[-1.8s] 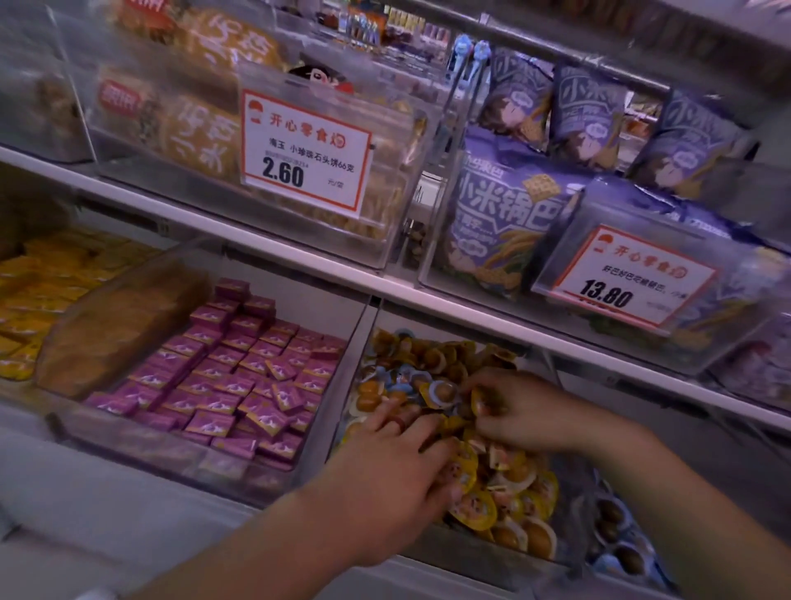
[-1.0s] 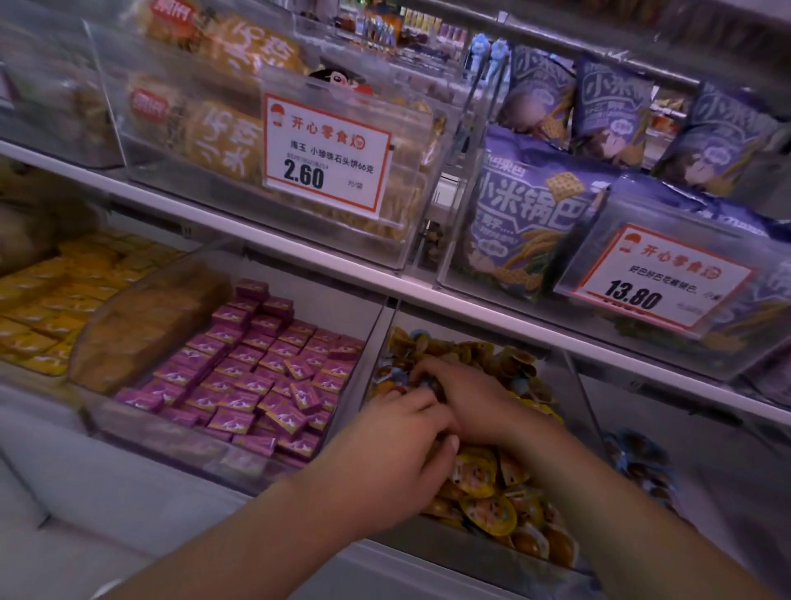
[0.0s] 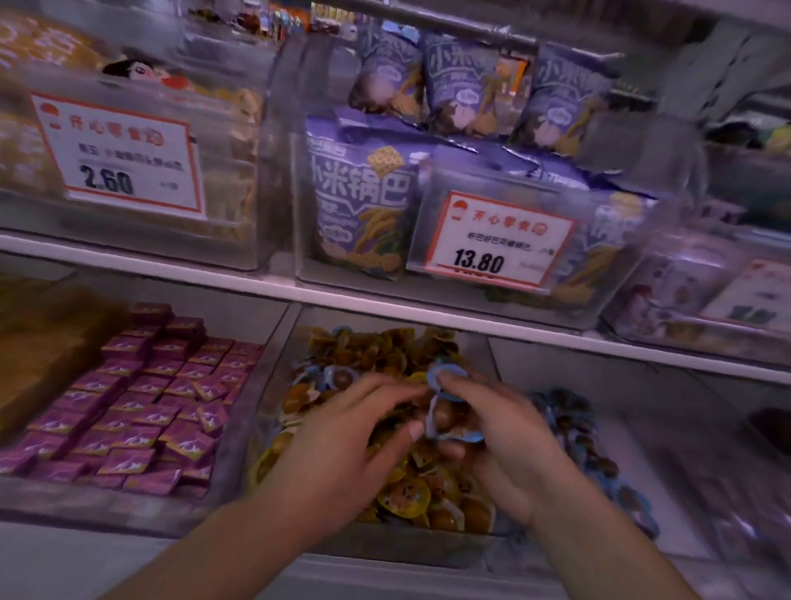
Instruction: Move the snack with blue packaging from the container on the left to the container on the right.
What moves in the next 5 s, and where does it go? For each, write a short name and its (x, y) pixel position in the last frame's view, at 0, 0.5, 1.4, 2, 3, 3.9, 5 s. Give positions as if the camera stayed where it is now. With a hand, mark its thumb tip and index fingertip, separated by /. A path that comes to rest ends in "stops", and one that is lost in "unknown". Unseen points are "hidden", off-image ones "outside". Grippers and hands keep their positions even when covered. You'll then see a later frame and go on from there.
blue snack cup: (339, 377) (339, 377) (339, 377) (315, 382) (449, 390) hidden hidden
left hand: (420, 426)/(429, 389) (460, 470)/(454, 404) (287, 393)/(301, 364) (284, 389)/(285, 343) (346, 376)/(366, 362) (481, 396)/(481, 358) (463, 389)/(460, 358)
right hand: (441, 374)/(429, 387) (562, 392)/(547, 398) (361, 351)/(370, 350) (288, 391)/(290, 373) (428, 376)/(419, 378) (503, 392)/(497, 372) (487, 405)/(486, 368)

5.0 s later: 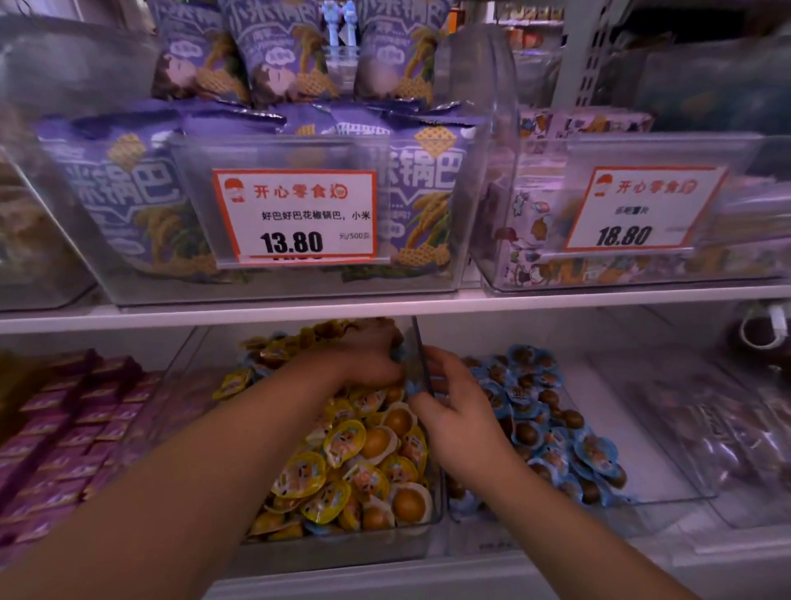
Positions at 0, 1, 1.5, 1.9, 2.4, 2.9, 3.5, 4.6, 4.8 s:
bunch of blue snack cups: hidden (304, 370) (282, 414) (261, 417) (358, 417) (487, 382) hidden hidden hidden
left hand: (407, 371)/(404, 339) (314, 348)/(322, 364) (266, 398)/(289, 377) (270, 399)/(276, 373) (304, 361)/(303, 338) (430, 426)/(411, 334) (352, 419)/(343, 405) (396, 395)/(391, 366) (413, 418)/(405, 356)
right hand: (410, 387)/(403, 348) (413, 369)/(418, 331) (314, 388)/(311, 382) (330, 372)/(329, 372) (346, 376)/(320, 383) (466, 352)/(464, 349) (398, 393)/(401, 356) (437, 355)/(406, 351) (434, 355)/(402, 351)

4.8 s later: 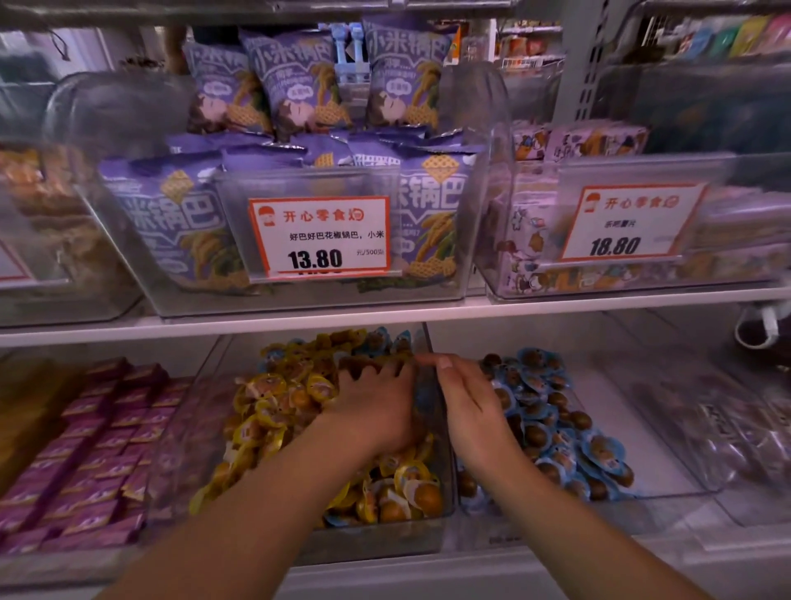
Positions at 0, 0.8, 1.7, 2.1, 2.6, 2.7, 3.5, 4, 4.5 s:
bunch of blue snack cups: hidden (412, 392) (308, 421) (315, 421) (351, 389) (360, 411) hidden hidden hidden
blue snack cup: hidden hidden hidden hidden hidden hidden (333, 455) (282, 403) (258, 399)
left hand: (425, 420)/(416, 361) (425, 404)/(419, 381) (309, 419)/(315, 393) (299, 405)/(306, 387) (356, 394)/(363, 353) (382, 419)/(370, 349) (353, 471)/(358, 437) (294, 406)/(297, 377) (274, 389)/(259, 376)
right hand: (444, 359)/(414, 356) (440, 362)/(416, 358) (341, 437)/(320, 412) (325, 438)/(315, 407) (351, 355)/(317, 368) (352, 370)/(338, 369) (502, 337)/(491, 337) (336, 364)/(344, 345) (350, 345)/(358, 350)

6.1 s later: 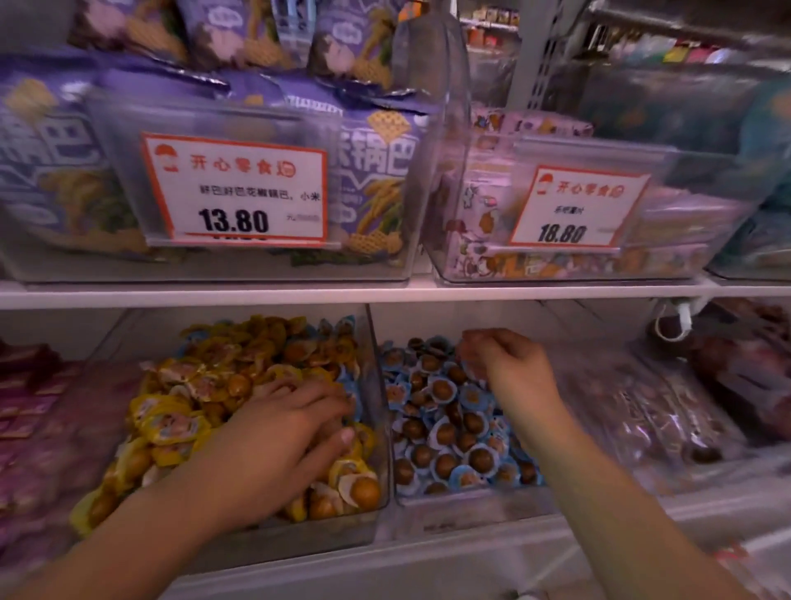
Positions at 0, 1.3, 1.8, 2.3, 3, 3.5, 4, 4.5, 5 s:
bunch of blue snack cups: hidden hidden hidden (316, 358) (262, 324) (259, 401) (409, 358) hidden hidden
right hand: (472, 340)/(462, 336) (362, 383)/(364, 329) (362, 382)/(363, 330) (366, 376)/(367, 330) (374, 357)/(369, 328) (264, 360)/(225, 382) (384, 342)/(368, 329) (407, 374)/(394, 361) (377, 393)/(371, 367)

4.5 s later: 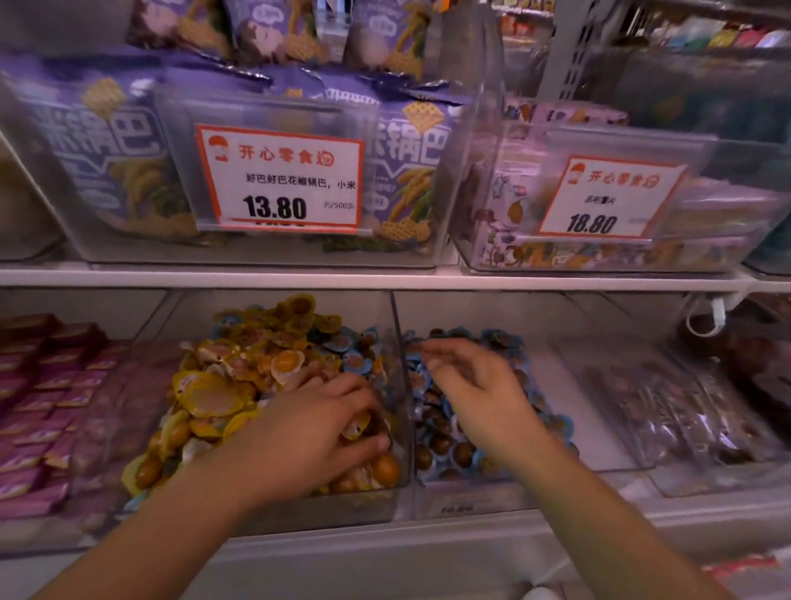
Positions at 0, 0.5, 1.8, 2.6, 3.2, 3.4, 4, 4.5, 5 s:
bunch of blue snack cups: hidden hidden (364, 346) (302, 310) (214, 369) (239, 365) (286, 389) (295, 405) (404, 350)
left hand: (390, 439)/(385, 409) (318, 388)/(322, 369) (370, 365)/(369, 337) (332, 316)/(321, 328) (244, 358)/(257, 352) (274, 386)/(261, 366) (282, 380)/(284, 329) (260, 336)/(293, 328) (378, 399)/(368, 314)
right hand: (430, 361)/(417, 348) (401, 377)/(394, 354) (398, 374)/(394, 354) (409, 343)/(402, 321) (302, 376)/(290, 368) (296, 347)/(292, 339) (337, 346)/(296, 361) (313, 343)/(272, 362) (370, 358)/(369, 339)

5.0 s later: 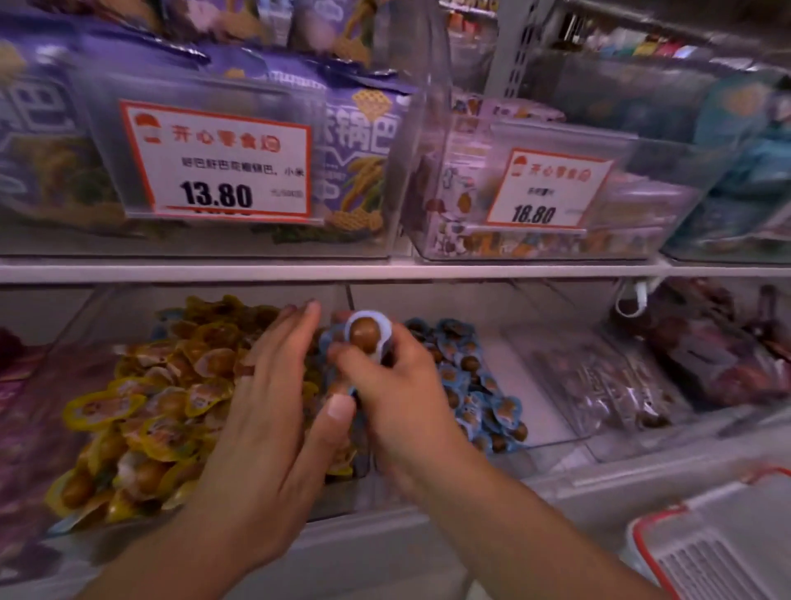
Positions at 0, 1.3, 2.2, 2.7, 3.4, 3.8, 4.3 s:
bunch of blue snack cups: hidden hidden hidden (303, 352) (320, 367) (284, 344) (456, 360)
left hand: (334, 391)/(322, 306) (284, 350)/(271, 325) (338, 396)/(350, 359) (306, 352)/(302, 341) (310, 405)/(327, 387) (298, 318)/(310, 332) (479, 372)/(462, 304)
right hand: (326, 351)/(325, 332) (379, 338)/(351, 329) (372, 338)/(347, 326) (373, 336)/(347, 326) (369, 339)/(347, 327) (387, 325)/(371, 311) (454, 325)/(424, 326)

